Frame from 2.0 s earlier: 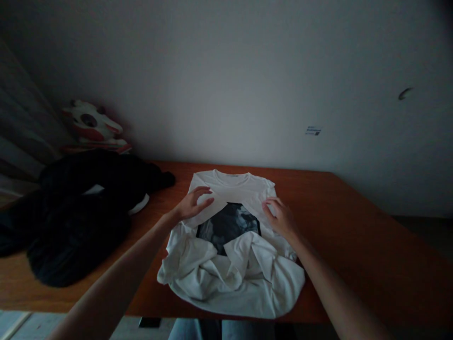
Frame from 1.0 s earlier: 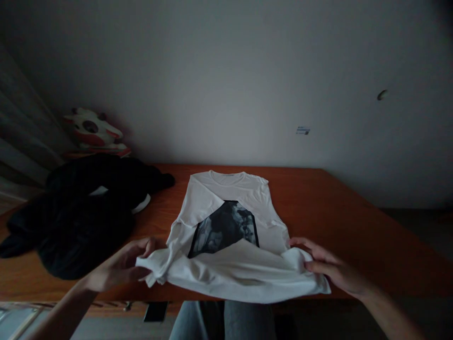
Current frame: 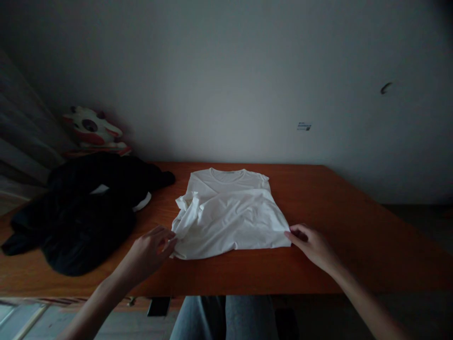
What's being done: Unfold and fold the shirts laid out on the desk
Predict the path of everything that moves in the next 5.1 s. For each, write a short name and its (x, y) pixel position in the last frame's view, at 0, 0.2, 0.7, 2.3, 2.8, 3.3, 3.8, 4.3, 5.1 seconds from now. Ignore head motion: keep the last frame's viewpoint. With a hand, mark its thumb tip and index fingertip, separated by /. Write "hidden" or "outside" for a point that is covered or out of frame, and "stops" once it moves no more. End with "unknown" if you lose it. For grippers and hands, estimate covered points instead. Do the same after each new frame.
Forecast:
white T-shirt with dark print: (230, 215) (230, 215) (228, 219) (226, 240) (227, 238) (227, 240) (229, 208) (229, 208) (224, 239)
left hand: (179, 241)/(176, 241) (168, 228)/(167, 228) (165, 238)/(159, 238) (167, 262)/(167, 252) (139, 280)/(156, 263) (137, 261)/(152, 251) (182, 218)/(175, 217) (166, 213)/(165, 215) unknown
right hand: (285, 232)/(288, 234) (293, 229)/(293, 233) (295, 238)/(290, 230) (296, 315)/(288, 288) (306, 298)/(310, 287) (328, 311)/(303, 284) (285, 219)/(286, 218) (290, 224)/(292, 227) (313, 283)/(312, 275)

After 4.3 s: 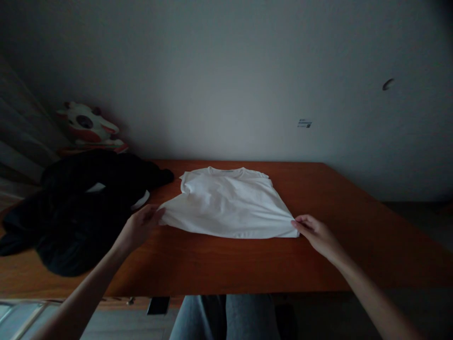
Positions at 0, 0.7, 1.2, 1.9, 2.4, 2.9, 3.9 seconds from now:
white T-shirt with dark print: (229, 205) (225, 236) (227, 238) stops
right hand: (292, 221)/(293, 223) (316, 279)/(314, 270) (275, 198)/(280, 202) (277, 204)/(273, 197) (279, 208)/(274, 196) (288, 203)/(288, 199) (278, 207)/(279, 205)

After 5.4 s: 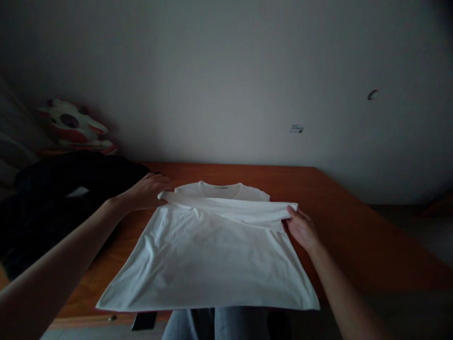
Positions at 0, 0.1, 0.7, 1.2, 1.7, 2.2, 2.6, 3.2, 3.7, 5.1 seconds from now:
left hand: (164, 201)/(171, 196) (159, 204)/(168, 198) (130, 233)/(140, 234) (171, 182)/(166, 186) (172, 173)/(172, 173) (199, 194)/(195, 185) (199, 190)/(196, 184) (196, 199)/(190, 190) (194, 201)/(190, 190) (212, 217)/(203, 197)
right hand: (288, 207)/(283, 207) (289, 209)/(284, 208) (304, 249)/(301, 248) (276, 189)/(279, 191) (268, 183)/(269, 184) (245, 195)/(249, 190) (244, 190)/(253, 186) (242, 199)/(249, 193) (243, 202)/(250, 194) (228, 213)/(238, 197)

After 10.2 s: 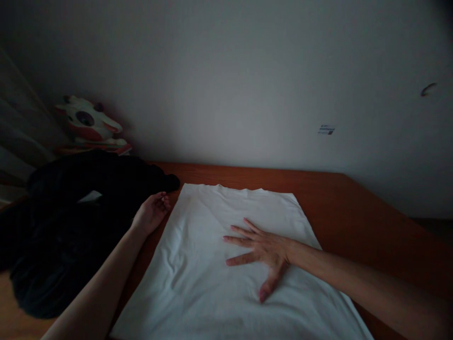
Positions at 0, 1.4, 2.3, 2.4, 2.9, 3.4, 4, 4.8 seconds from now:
white T-shirt with dark print: (237, 260) (289, 244) (290, 247) (291, 247) (316, 239) (359, 234) (379, 234) (389, 240)
left hand: (163, 195)/(161, 194) (158, 198)/(157, 195) (171, 200)/(169, 197) (187, 208)/(184, 207) (217, 211)/(210, 214) (235, 217)/(228, 219) stops
right hand: (264, 306)/(225, 265) (249, 227)/(256, 206) (250, 225)/(256, 206) (252, 223)/(259, 205) (273, 211)/(280, 198) (309, 206)/(315, 197) (326, 209)/(331, 199) (333, 215)/(335, 206)

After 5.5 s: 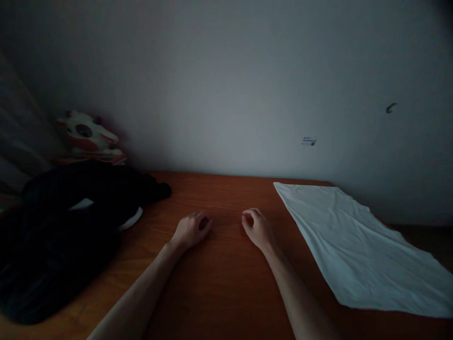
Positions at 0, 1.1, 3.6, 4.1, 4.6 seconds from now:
black garment with white patches: (98, 242) (98, 242) (219, 217) (230, 218) (237, 223)
left hand: (211, 222)/(208, 225) (69, 227)/(109, 207) (214, 227)/(223, 213) (225, 238)/(215, 200) (200, 209)/(201, 203)
right hand: (245, 216)/(243, 213) (247, 220)/(246, 220) (226, 243)/(240, 207) unknown

